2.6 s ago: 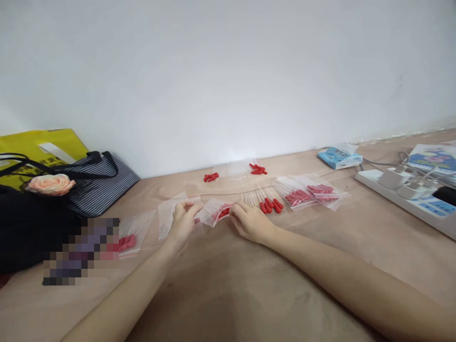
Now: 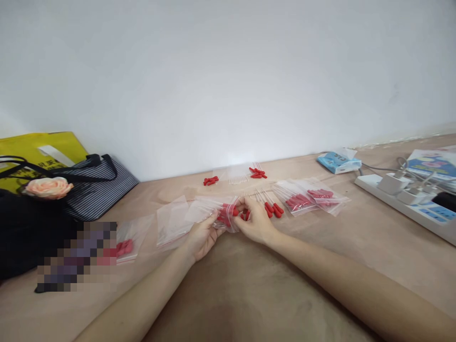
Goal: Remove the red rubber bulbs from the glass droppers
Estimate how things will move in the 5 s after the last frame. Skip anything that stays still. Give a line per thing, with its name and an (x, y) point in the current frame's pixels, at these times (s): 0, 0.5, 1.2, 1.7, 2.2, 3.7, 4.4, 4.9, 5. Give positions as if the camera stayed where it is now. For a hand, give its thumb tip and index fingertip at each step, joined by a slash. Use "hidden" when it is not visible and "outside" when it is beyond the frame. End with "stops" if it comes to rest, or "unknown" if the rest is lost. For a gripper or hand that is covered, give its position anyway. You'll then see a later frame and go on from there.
clear zip bag: (216, 212) (213, 212) (207, 212) (212, 210) (211, 212) (206, 210) (182, 202) (178, 215) (178, 213)
bunch of red-bulb glass droppers: (227, 210) (234, 210) (259, 184) (262, 205) (262, 209) hidden hidden hidden hidden
bunch of red-bulb glass droppers: hidden hidden (213, 218) (216, 220) (216, 221) (220, 223) (268, 196) (272, 203) (271, 206)
left hand: (220, 210)/(227, 205) (216, 209)/(223, 208) (212, 212)/(213, 212) (218, 214)/(219, 212) (219, 214)/(220, 215) (217, 215)/(220, 211) (185, 203)/(182, 194) (178, 208)/(171, 199) (185, 214)/(179, 204)
right hand: (234, 218)/(233, 210) (235, 214)/(232, 211) (254, 186)/(256, 182) (261, 209)/(255, 207) (256, 213)/(256, 209) (220, 229)/(222, 226) (268, 203)/(261, 197) (273, 208)/(269, 207) (273, 209)/(270, 209)

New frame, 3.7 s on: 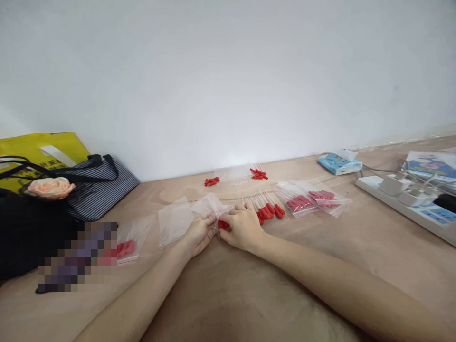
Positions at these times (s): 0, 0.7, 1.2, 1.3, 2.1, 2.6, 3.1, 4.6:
clear zip bag: (209, 211) (185, 202) (180, 215) (181, 214) (178, 218) stops
clear zip bag: (131, 240) (131, 240) (131, 240) (131, 240) (134, 226) (135, 217) (227, 222) (231, 220)
bunch of red-bulb glass droppers: (222, 223) (270, 197) (273, 204) (272, 207) (273, 208) hidden hidden hidden
left hand: (218, 216)/(221, 211) (186, 204)/(183, 194) (179, 209)/(172, 199) (186, 214)/(180, 205) unknown
right hand: (222, 229)/(223, 226) (270, 204)/(262, 197) (275, 209)/(270, 207) (274, 210)/(271, 210) (274, 214)/(269, 212) (262, 219)/(259, 216) (245, 221)/(246, 222) (239, 230)/(239, 227)

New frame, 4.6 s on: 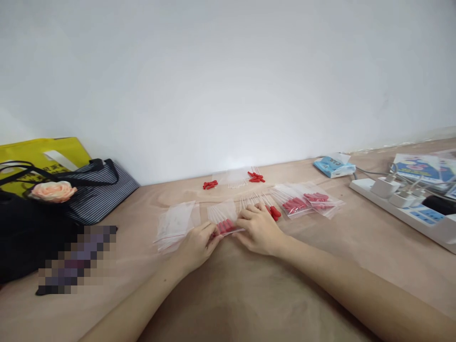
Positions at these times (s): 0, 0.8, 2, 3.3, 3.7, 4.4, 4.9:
clear zip bag: (224, 219) (219, 220) (219, 220) (218, 219) (219, 222) (213, 220) (215, 216)
left hand: (221, 235)/(217, 241) (227, 241)/(223, 244) (230, 235)/(223, 239) (221, 228)/(226, 219) (210, 218)/(208, 219) (202, 211)/(210, 208) (200, 211)/(208, 207)
right hand: (236, 232)/(236, 229) (235, 233)/(235, 233) (234, 233)/(234, 233) (227, 235)/(230, 239) (234, 233)/(231, 233) (229, 235)/(230, 233) (225, 231)/(225, 210)

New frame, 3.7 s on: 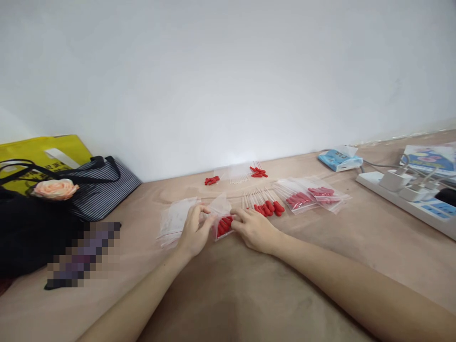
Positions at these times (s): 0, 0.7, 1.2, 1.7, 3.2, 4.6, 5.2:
clear zip bag: (221, 218) (214, 216) (217, 212) (214, 216) (219, 216) (222, 210) (169, 212)
bunch of red-bulb glass droppers: hidden (214, 223) (217, 218) (217, 226) (211, 228) (229, 225) (236, 216)
left hand: (212, 214)/(209, 214) (203, 207)/(212, 204) (202, 207)/(210, 203) (198, 208)/(207, 207) (211, 206)/(221, 203) (209, 203)/(219, 197) (164, 202)/(163, 203)
right hand: (237, 228)/(233, 229) (232, 230)/(232, 229) (227, 227)/(227, 206) (220, 234)/(226, 225) (235, 218)/(240, 214) (227, 231)/(225, 227) (241, 209)/(238, 205)

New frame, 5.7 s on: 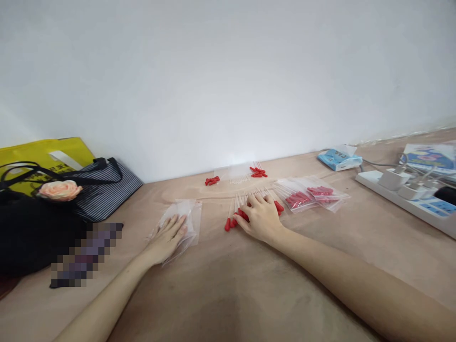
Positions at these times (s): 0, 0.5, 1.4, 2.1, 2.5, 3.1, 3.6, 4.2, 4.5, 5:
clear zip bag: (318, 190) (318, 190) (318, 189) (305, 162) (244, 259) (219, 264) (223, 262) (222, 260) (220, 262) (218, 264)
bunch of red-bulb glass droppers: hidden hidden hidden (305, 168) (252, 257) (227, 263) (232, 265) (233, 262) (233, 267) (231, 266)
left hand: (186, 225)/(184, 216) (186, 215)/(183, 204) (236, 227)/(237, 210) (227, 210)/(225, 201) (210, 207)/(215, 207) (208, 249)/(213, 240) (248, 285)/(252, 248) (249, 279)/(250, 245) (238, 251)/(253, 244) (237, 252)/(246, 255)
right hand: (237, 215)/(243, 214) (235, 217)/(239, 218) (311, 184)/(322, 184) (306, 156)/(310, 162) (240, 240)/(243, 237) (251, 239)/(245, 234) (258, 269)/(257, 267) (249, 254)/(248, 252) (253, 247)/(248, 258) (251, 264)/(249, 265)

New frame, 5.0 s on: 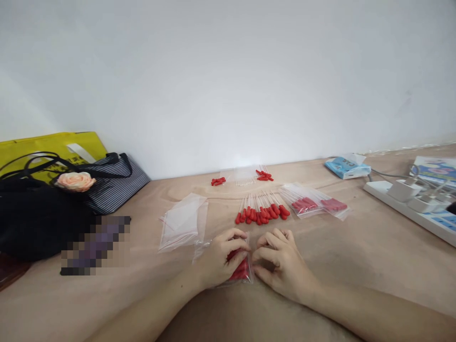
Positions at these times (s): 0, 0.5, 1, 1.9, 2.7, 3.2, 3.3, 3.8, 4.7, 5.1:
clear zip bag: (227, 262) (227, 263) (226, 272) (227, 278) (234, 260) (233, 257) (234, 257) (235, 257) (235, 260) (238, 259)
bunch of red-bulb glass droppers: (237, 266) (238, 267) (236, 271) (237, 275) (241, 262) (241, 259) (241, 258) (240, 257) (248, 259) (255, 254)
left hand: (243, 252)/(252, 256) (244, 254)/(255, 257) (249, 252)/(249, 256) (248, 256)/(243, 266) (241, 290)/(244, 245) (240, 277)/(244, 243) (240, 275)/(244, 244) (237, 272)/(238, 243) (241, 275)/(244, 242) (243, 274)/(244, 242)
right hand: (256, 265)/(255, 266) (256, 262)/(257, 268) (260, 257)/(263, 265) (259, 258)/(262, 269) (266, 256)/(254, 262) (254, 270)/(249, 262) (258, 277)/(245, 259) (256, 268)/(240, 256) (262, 271)/(256, 257) (266, 266)/(259, 253)

